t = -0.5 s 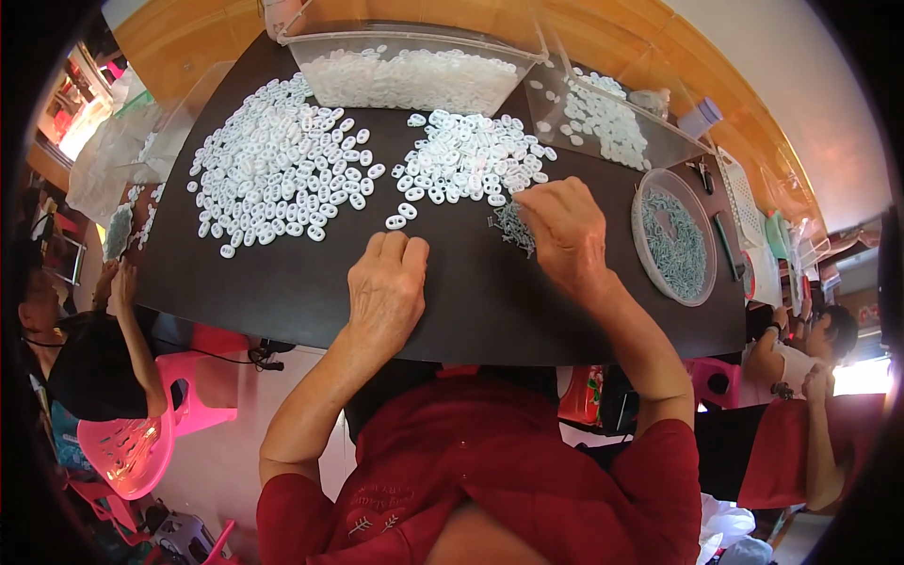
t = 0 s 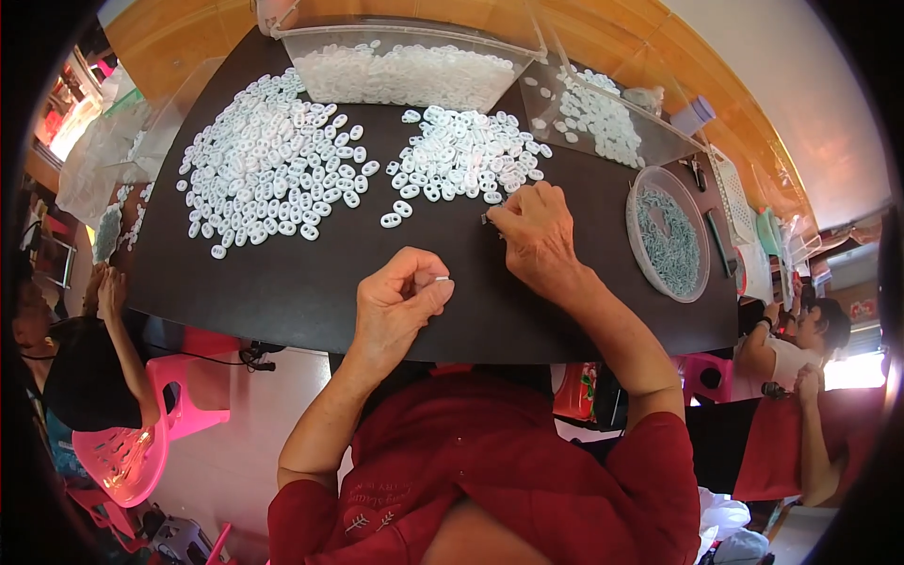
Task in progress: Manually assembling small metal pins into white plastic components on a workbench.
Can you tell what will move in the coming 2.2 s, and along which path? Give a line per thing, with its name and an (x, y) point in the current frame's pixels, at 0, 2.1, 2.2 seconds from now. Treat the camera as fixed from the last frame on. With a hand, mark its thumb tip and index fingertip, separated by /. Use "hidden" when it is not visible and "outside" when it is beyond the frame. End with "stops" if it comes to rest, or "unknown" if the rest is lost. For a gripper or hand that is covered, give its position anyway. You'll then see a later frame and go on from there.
small metal pin: (484, 219) (440, 278) (440, 278)
left hand: (449, 286)/(441, 280) (430, 277)/(433, 271) (431, 278)/(433, 273)
right hand: (509, 228)/(496, 223) (449, 280)/(448, 263) (448, 280)/(448, 263)

